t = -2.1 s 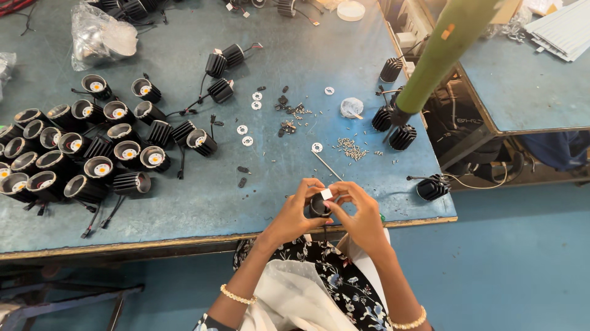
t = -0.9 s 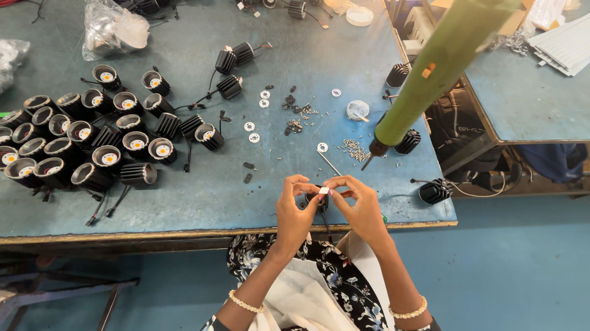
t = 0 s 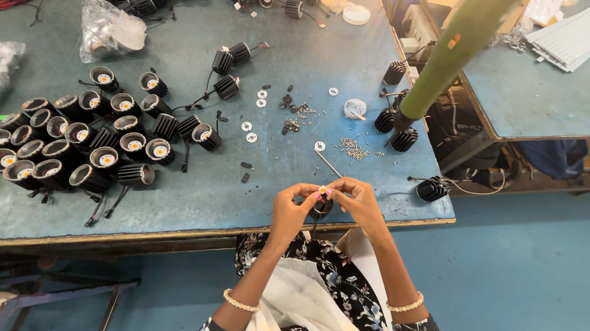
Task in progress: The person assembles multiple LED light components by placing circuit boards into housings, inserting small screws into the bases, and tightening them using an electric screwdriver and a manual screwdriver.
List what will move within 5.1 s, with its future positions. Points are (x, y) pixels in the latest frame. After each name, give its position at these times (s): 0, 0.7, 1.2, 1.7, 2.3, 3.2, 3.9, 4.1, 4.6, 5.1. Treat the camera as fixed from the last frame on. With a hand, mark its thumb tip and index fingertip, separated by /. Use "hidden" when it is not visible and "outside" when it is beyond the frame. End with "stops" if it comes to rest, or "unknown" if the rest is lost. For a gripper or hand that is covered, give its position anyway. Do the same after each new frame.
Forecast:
right hand: (329, 191)/(326, 191) (312, 215)/(324, 183) (312, 214)/(322, 183) (314, 215)/(327, 187) (316, 212)/(324, 182) (326, 186)/(323, 189) (324, 160)/(319, 143) (324, 158)/(320, 146) (313, 152)/(311, 139) (258, 147)/(250, 135)

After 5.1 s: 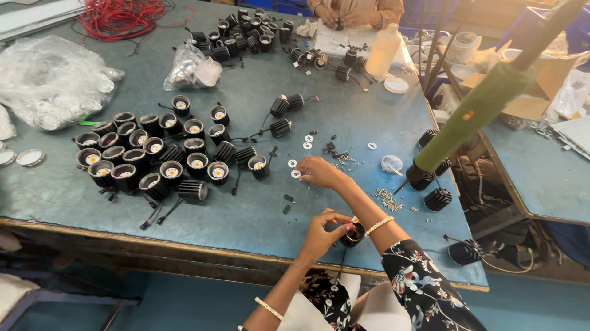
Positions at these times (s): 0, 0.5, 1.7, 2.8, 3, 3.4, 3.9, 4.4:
white plastic LED holder ring: (296, 174) (303, 172) (332, 193) (331, 192) (346, 179) (371, 209) (357, 222) (357, 223)
right hand: (301, 180)/(296, 169) (305, 176)/(305, 170) (364, 229)/(361, 226) (333, 196)/(331, 186) (350, 185)/(344, 182) (382, 210)/(368, 210) (356, 232)/(361, 217) (356, 232)/(359, 217)

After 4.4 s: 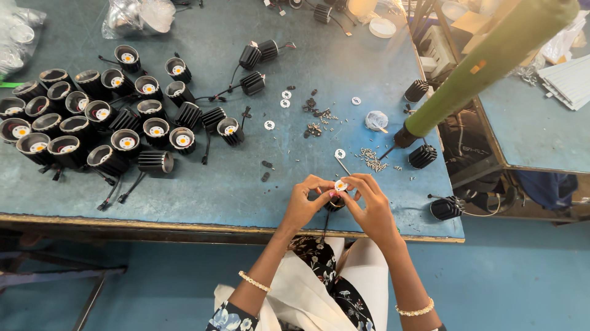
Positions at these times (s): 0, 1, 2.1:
right hand: (340, 195)/(343, 180) (355, 201)/(357, 194) (436, 288)/(439, 286)

